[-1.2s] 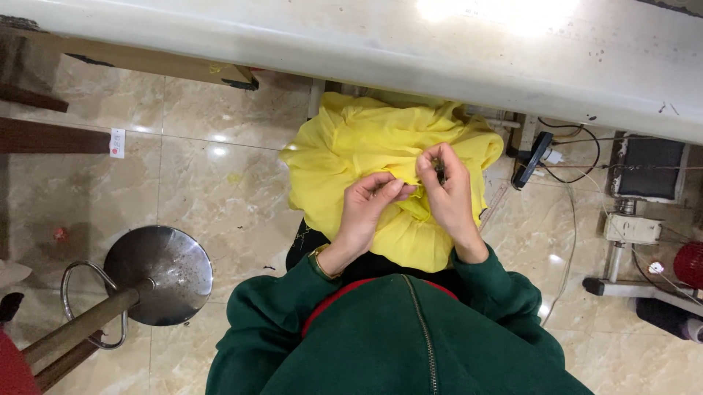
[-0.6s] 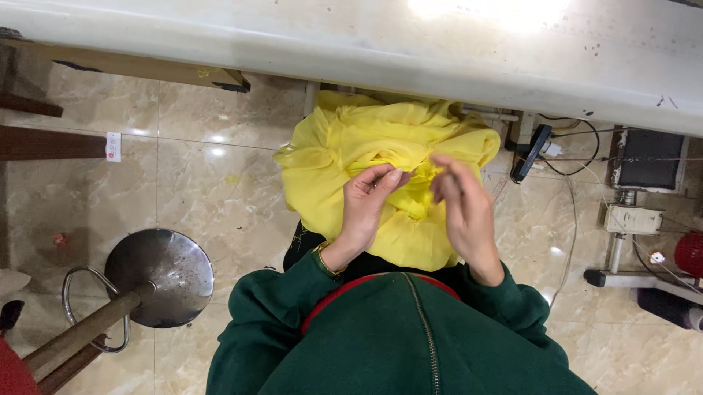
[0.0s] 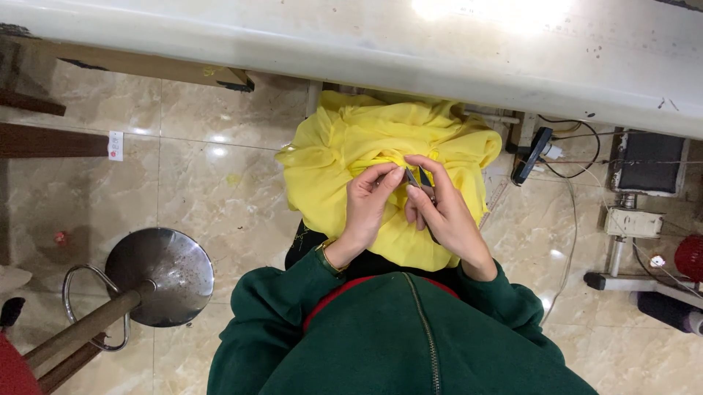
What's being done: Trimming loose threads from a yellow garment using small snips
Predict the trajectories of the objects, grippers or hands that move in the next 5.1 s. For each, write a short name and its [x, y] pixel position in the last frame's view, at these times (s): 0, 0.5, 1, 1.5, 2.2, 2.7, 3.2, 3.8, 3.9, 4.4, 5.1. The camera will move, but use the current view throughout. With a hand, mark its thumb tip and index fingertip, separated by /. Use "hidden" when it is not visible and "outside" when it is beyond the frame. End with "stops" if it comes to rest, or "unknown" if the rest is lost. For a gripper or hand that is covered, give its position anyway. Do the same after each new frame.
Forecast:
right hand: [413, 188]/[408, 157] [412, 189]/[408, 157] [411, 189]/[408, 159] [411, 189]/[408, 159] [409, 190]/[406, 162] [409, 192]/[406, 162] [409, 191]/[406, 162] [409, 186]/[408, 167] [408, 186]/[408, 168] [417, 181]/[412, 172] [423, 194]/[436, 173]

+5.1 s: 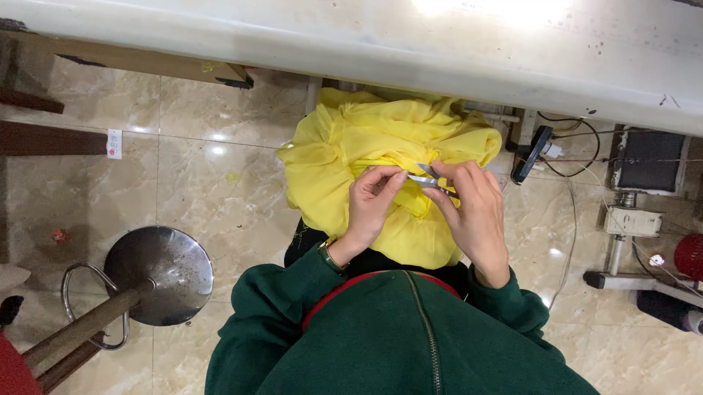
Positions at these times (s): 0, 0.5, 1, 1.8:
right hand: [423, 192]/[436, 170] [418, 184]/[426, 171] [432, 191]/[426, 165] [422, 190]/[411, 164]

